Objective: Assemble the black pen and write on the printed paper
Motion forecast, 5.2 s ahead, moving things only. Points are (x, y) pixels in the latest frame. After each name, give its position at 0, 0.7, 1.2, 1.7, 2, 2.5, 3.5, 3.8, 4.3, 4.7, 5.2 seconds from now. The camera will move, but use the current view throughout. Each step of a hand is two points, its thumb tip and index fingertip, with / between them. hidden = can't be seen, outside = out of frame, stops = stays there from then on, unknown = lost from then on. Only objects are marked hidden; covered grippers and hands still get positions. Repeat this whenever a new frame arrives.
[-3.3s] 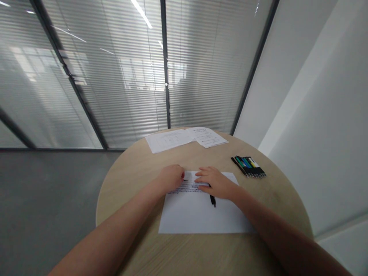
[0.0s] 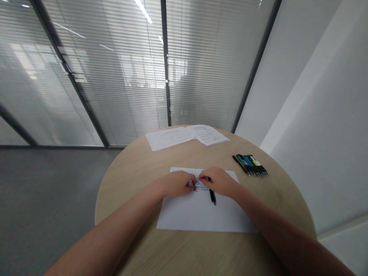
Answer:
thin ink refill: (190, 184) (189, 181) (190, 176) (190, 175) (190, 175) (192, 175) (192, 178) (191, 180) (192, 185) (191, 186) (192, 195)
small pen spring: (198, 178) (198, 176) (203, 170) (200, 172) (199, 173) (198, 175) (199, 175) (198, 177) hidden hidden hidden
left hand: (190, 188)/(195, 188) (192, 184)/(192, 186) (196, 176)/(192, 180) (196, 175)/(192, 180) (197, 176)/(193, 179) (196, 178)/(194, 180) (199, 180)/(195, 185) (197, 183)/(196, 186) (195, 188)/(196, 189) (196, 191)/(197, 190) (196, 192)/(197, 191)
right hand: (202, 181)/(200, 182) (203, 178)/(200, 179) (207, 171)/(203, 168) (204, 175)/(200, 172) (204, 176)/(200, 174) (202, 177)/(199, 176) (203, 176)/(201, 177) (201, 179)/(200, 179) (202, 180)/(200, 181) (201, 183)/(199, 184) (201, 183)/(199, 184)

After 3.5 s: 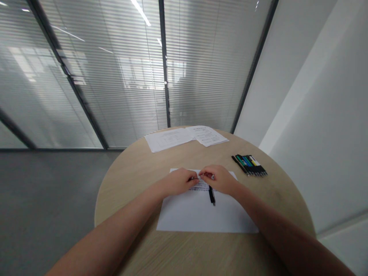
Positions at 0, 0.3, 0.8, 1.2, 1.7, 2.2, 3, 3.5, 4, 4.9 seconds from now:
thin ink refill: (191, 179) (191, 181) (192, 186) (191, 187) (192, 196) (190, 203) (190, 203) (195, 200) (192, 199) (195, 177)
left hand: (199, 181)/(195, 186) (197, 184)/(195, 187) (195, 189)/(196, 190) (195, 192)/(197, 191) (196, 193)/(197, 192) (194, 193)/(197, 192) (195, 192)/(194, 194) (194, 199)/(190, 200) (188, 197)/(186, 199) (192, 180)/(190, 181)

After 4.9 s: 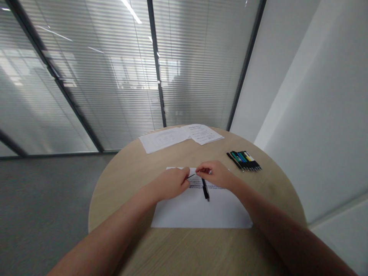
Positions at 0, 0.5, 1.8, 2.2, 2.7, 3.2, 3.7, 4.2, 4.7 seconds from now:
thin ink refill: (190, 176) (191, 175) (190, 176) (190, 180) (191, 180) (190, 178) (190, 178) (190, 178) (190, 184)
right hand: (198, 174)/(196, 174) (198, 175)/(196, 174) (198, 177)/(195, 177) (197, 183)/(194, 183) (197, 181)/(194, 181) (198, 178)/(196, 178) (199, 179)/(196, 178) (199, 179)/(196, 179) (195, 185)/(192, 187)

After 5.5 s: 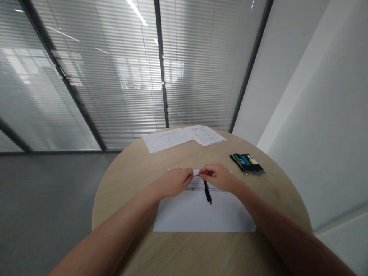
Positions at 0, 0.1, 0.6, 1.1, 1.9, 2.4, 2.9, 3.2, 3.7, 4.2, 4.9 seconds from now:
thin ink refill: (195, 176) (195, 176) (195, 174) (195, 174) (196, 176) (196, 176) (195, 180) (195, 182) (194, 183) (193, 184) (194, 180)
left hand: (193, 176)/(189, 182) (193, 176)/(189, 181) (194, 175)/(190, 180) (194, 175)/(189, 181) (195, 176)/(191, 182) (195, 177)/(192, 182) (196, 181)/(195, 185) (196, 183)/(197, 186) (195, 184)/(196, 187) (195, 187)/(197, 190) (197, 182)/(196, 187)
right hand: (201, 177)/(199, 177) (202, 176)/(200, 176) (203, 175)/(201, 175) (203, 174)/(201, 174) (201, 178)/(199, 178) (200, 178)/(199, 178) (200, 182)/(198, 181) (198, 185)/(197, 185) (198, 186)/(197, 186) (199, 187)/(198, 188) (199, 183)/(197, 182)

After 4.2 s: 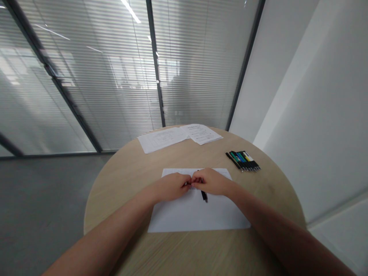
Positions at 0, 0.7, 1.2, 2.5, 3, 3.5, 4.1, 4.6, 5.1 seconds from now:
black pen barrel: (204, 192) (204, 192) (204, 192) (204, 192) (204, 192) (200, 192) (201, 185) (190, 184) (179, 193)
thin ink refill: (189, 183) (190, 179) (189, 176) (190, 174) (191, 173) (189, 169) (188, 166) (178, 154) (171, 156)
left hand: (191, 186)/(192, 189) (192, 181)/(192, 186) (192, 179)/(189, 185) (188, 176)/(187, 182) (188, 174)/(186, 180) (188, 170)/(185, 177) (186, 168)/(185, 175) (178, 153)/(181, 159) (171, 150)/(174, 154)
right hand: (194, 186)/(193, 187) (194, 182)/(193, 181) (195, 182)/(192, 178) (210, 175)/(208, 175) (202, 173)/(202, 174) (199, 184)/(200, 183) (202, 180)/(199, 177) (195, 181)/(195, 177) (185, 193)/(185, 189)

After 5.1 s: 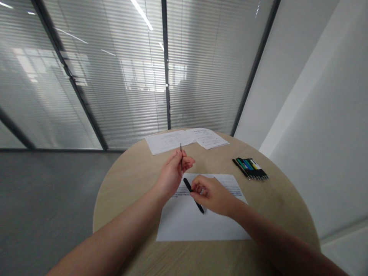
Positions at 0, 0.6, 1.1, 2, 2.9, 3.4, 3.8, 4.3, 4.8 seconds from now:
black pen barrel: (194, 195) (194, 196) (196, 186) (198, 180) (199, 178) (207, 166) (199, 164) (195, 163) (198, 171)
small pen tip cone: hidden hidden hidden hidden hidden hidden (216, 178) (215, 176) (213, 164)
left hand: (182, 152)/(184, 156) (186, 153)/(187, 157) (190, 157)/(193, 161) (195, 163)/(200, 159) (196, 164)/(200, 160) (205, 178)/(207, 177) (200, 174)/(199, 175) (196, 168)/(194, 174) (199, 174)/(195, 181)
right hand: (193, 196)/(193, 192) (193, 196)/(193, 194) (196, 186)/(196, 186) (199, 181)/(199, 181) (200, 180)/(200, 181) (208, 169)/(212, 155) (219, 161)/(218, 163) (214, 179)/(213, 179) (213, 166)/(210, 163)

